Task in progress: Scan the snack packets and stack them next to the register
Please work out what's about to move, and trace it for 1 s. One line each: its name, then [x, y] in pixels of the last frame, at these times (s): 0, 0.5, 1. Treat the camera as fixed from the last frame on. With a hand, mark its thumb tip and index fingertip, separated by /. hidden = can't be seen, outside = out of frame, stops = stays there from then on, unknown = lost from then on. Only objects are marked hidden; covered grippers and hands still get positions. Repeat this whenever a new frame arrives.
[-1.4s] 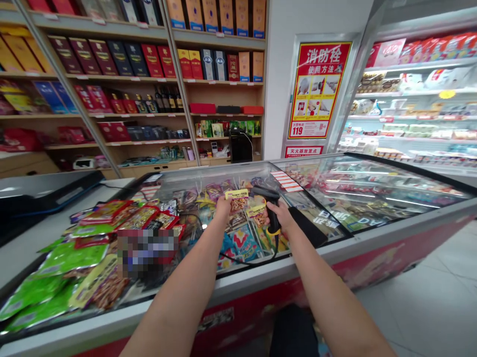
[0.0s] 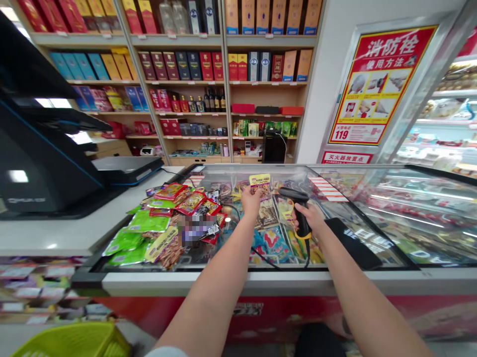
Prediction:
yellow-topped snack packet: [260, 185] [182, 182] [179, 190]
black and yellow barcode scanner: [299, 206] [229, 203] [214, 206]
left hand: [260, 190]/[258, 188] [182, 189]/[183, 188] [168, 186]/[163, 182]
right hand: [292, 205]/[293, 210] [218, 204]/[226, 206] [202, 208]/[211, 209]

